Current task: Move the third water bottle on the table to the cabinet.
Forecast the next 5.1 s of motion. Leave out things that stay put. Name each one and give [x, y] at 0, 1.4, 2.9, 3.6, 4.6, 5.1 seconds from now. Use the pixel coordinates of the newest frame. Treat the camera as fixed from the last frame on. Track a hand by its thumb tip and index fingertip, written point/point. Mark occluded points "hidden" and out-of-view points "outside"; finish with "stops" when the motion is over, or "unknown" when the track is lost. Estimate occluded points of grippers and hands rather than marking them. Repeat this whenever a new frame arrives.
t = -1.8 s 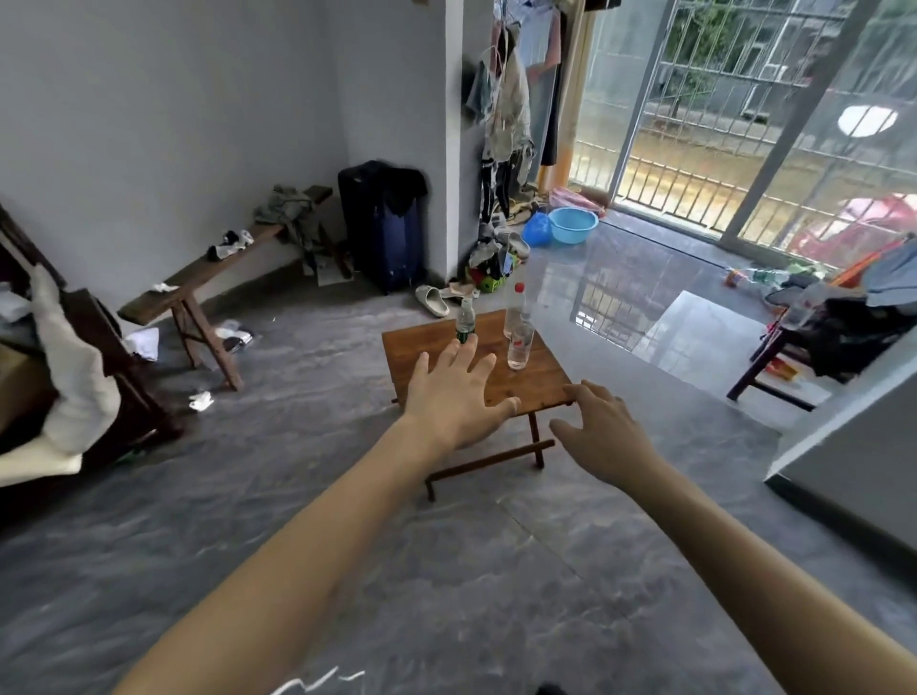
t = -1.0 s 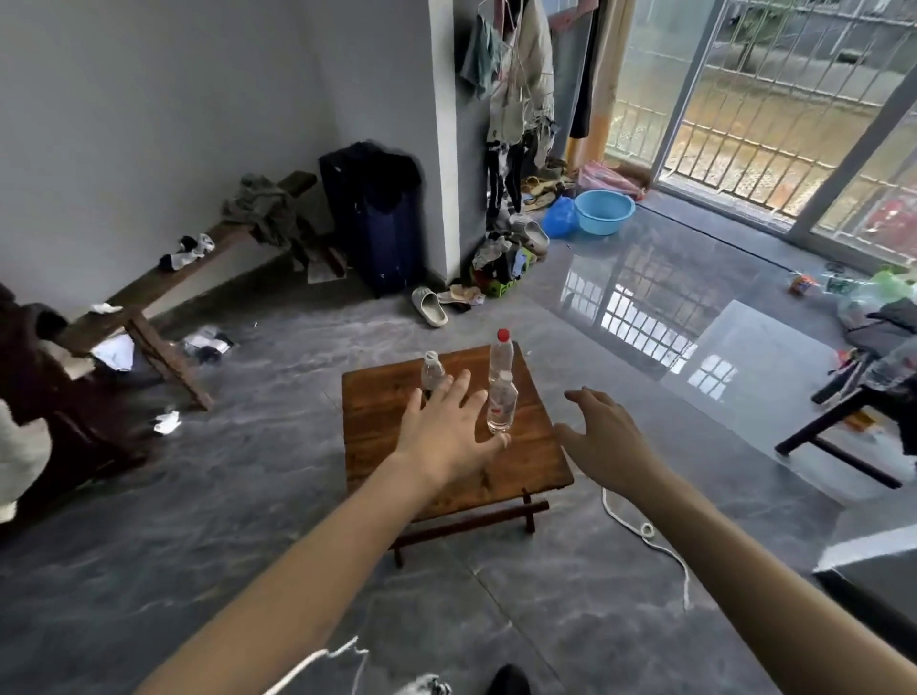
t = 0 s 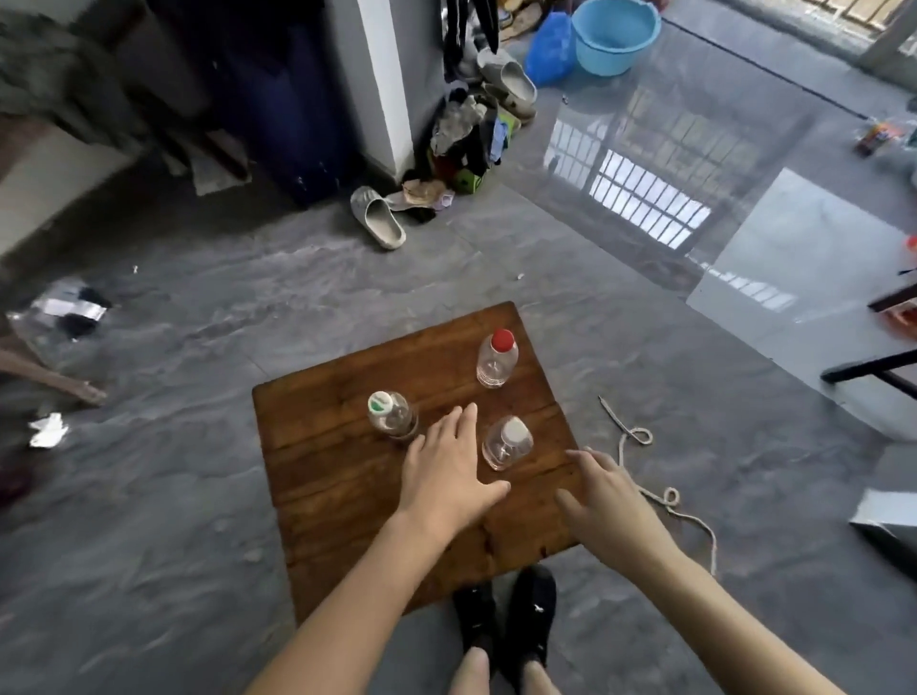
white-capped water bottle with red and white label: [507, 443] [672, 390] hidden hidden hidden hidden
left hand: [512, 475]/[471, 393] [748, 447]/[745, 314] unknown
right hand: [562, 492]/[568, 453] [642, 412]/[591, 435] unknown

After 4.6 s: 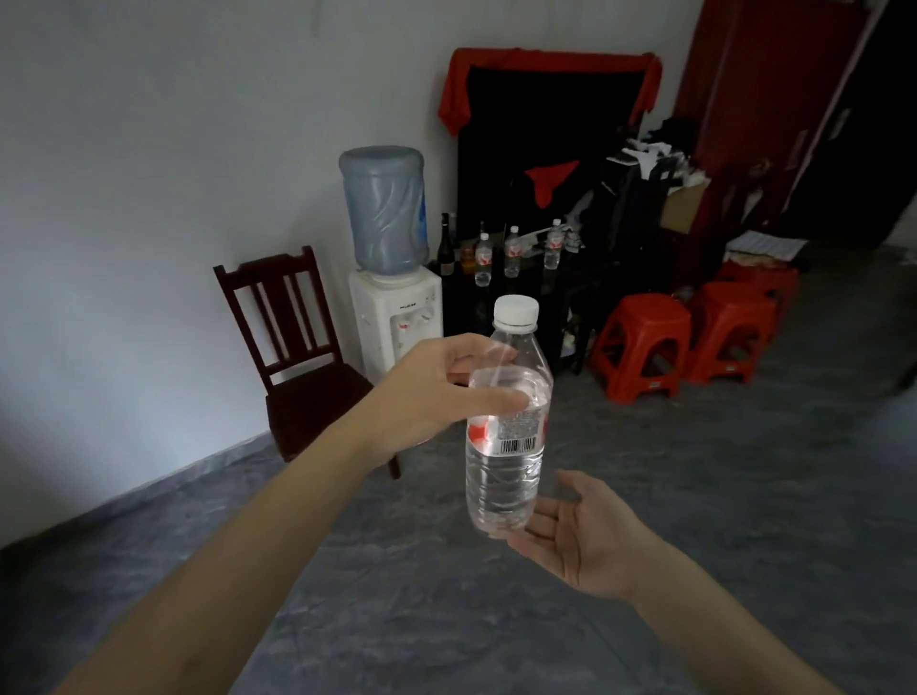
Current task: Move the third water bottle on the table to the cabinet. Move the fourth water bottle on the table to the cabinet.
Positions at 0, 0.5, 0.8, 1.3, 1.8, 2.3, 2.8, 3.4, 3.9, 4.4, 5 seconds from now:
white-capped water bottle with red and white label: [507, 420] [620, 265] [639, 234] [600, 203] [557, 185] [538, 182] [534, 198] [501, 224] [501, 249] [503, 251] [511, 235]
left hand: [517, 404]/[516, 360] [624, 269]/[607, 248] [639, 239]/[620, 225] [602, 211]/[588, 204] [558, 199]/[548, 192] [529, 206]/[525, 192] [528, 218]/[521, 213] [507, 235]/[499, 234] [507, 253]/[501, 255] [506, 264]/[500, 255] [495, 216]/[472, 220]
right hand: [550, 472]/[495, 511] [623, 348]/[582, 367] [635, 317]/[598, 334] [600, 274]/[576, 292] [565, 244]/[547, 263] [541, 237]/[531, 249] [535, 248]/[527, 258] [509, 266]/[503, 275] [508, 279]/[503, 285] [507, 270]/[507, 279] [497, 212]/[490, 214]

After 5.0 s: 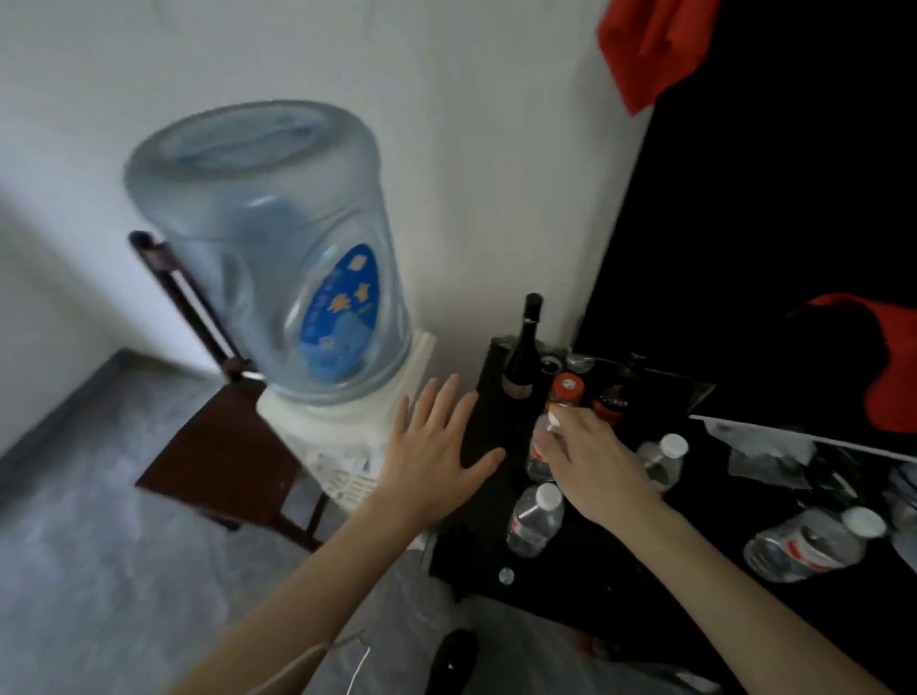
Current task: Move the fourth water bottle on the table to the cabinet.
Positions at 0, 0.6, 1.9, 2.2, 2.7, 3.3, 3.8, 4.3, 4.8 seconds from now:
left hand: [500, 450]/[472, 396] outside/[68, 618] unknown
right hand: [540, 431]/[549, 405] [175, 633]/[197, 537] unknown

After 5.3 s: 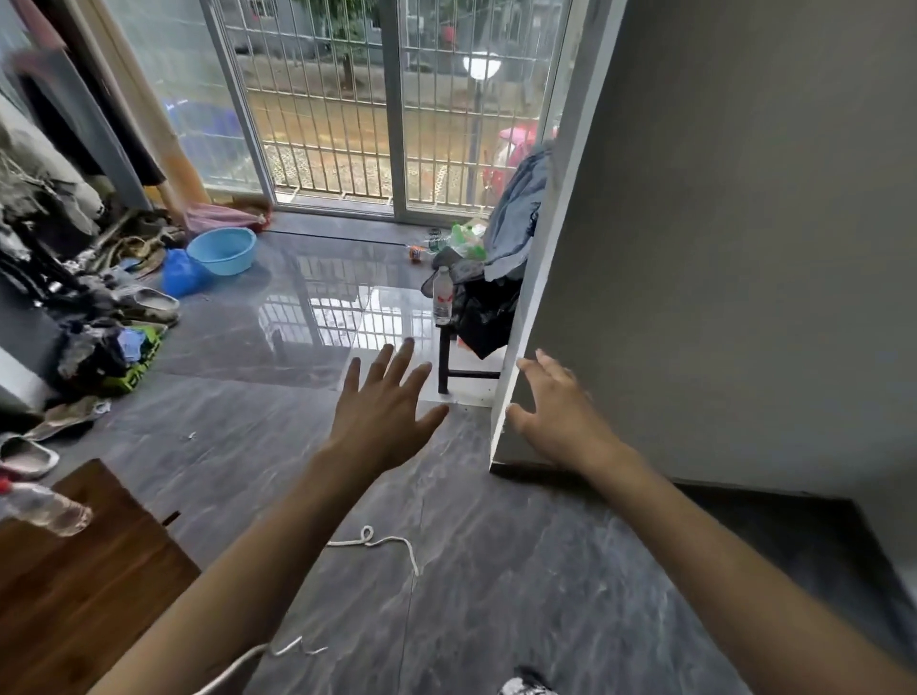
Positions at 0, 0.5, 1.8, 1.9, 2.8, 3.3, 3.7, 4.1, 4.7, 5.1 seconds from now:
red-capped clear water bottle: [46, 509] [46, 509] [46, 509] [46, 509] [46, 509] [46, 509] [46, 509] [46, 509] outside outside
left hand: [445, 399]/[426, 352] [460, 296]/[440, 271] [202, 269]/[166, 272] [188, 269]/[150, 272] [61, 334]/[20, 369] outside [7, 458]/outside [40, 475]/outside outside outside
right hand: [508, 404]/[520, 355] [498, 299]/[499, 267] [229, 248]/[208, 233] [210, 248]/[187, 235] [50, 291]/[8, 304] outside outside [55, 481]/[42, 500] outside/[1, 497] outside

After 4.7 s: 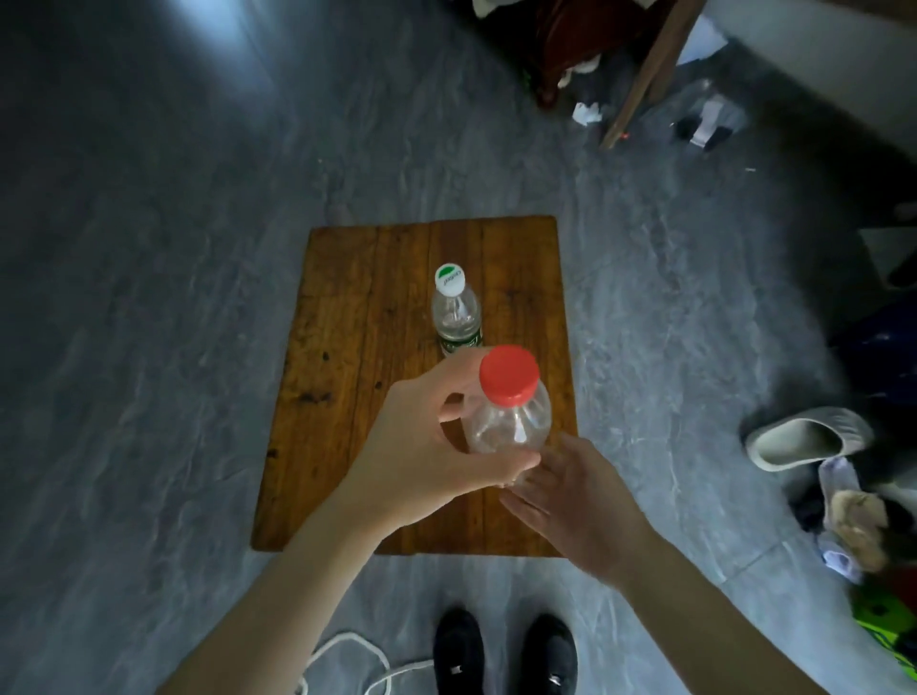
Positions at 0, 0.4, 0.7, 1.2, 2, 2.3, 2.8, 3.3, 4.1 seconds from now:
red-capped clear water bottle: [506, 413] [596, 154] hidden hidden hidden hidden hidden hidden hidden
right hand: [554, 439]/[509, 450] [688, 337]/[542, 382] unknown

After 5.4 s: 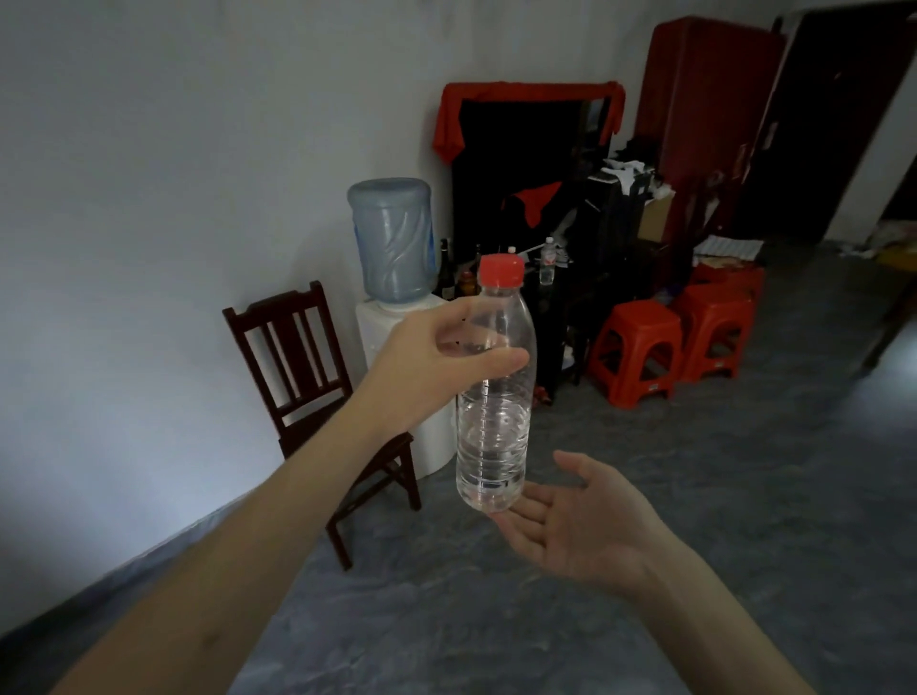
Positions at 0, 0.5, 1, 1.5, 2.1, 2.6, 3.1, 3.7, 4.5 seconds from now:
red-capped clear water bottle: [496, 387] [524, 276] [574, 244] [636, 213] [653, 213] [629, 208] [593, 220] [568, 248] [559, 263]
left hand: [524, 354]/[515, 301] [544, 257]/[541, 234] [592, 227]/[591, 212] [649, 203]/[647, 189] [669, 206]/[660, 190] [641, 205]/[634, 189] [597, 220]/[591, 213] [577, 248]/[564, 243] [567, 264]/[554, 260]
right hand: [541, 454]/[485, 485] [549, 330]/[510, 355] [588, 289]/[554, 311] [638, 252]/[614, 270] [656, 249]/[634, 266] [631, 248]/[620, 263] [595, 254]/[592, 258] [568, 270]/[564, 283] [562, 278]/[558, 290]

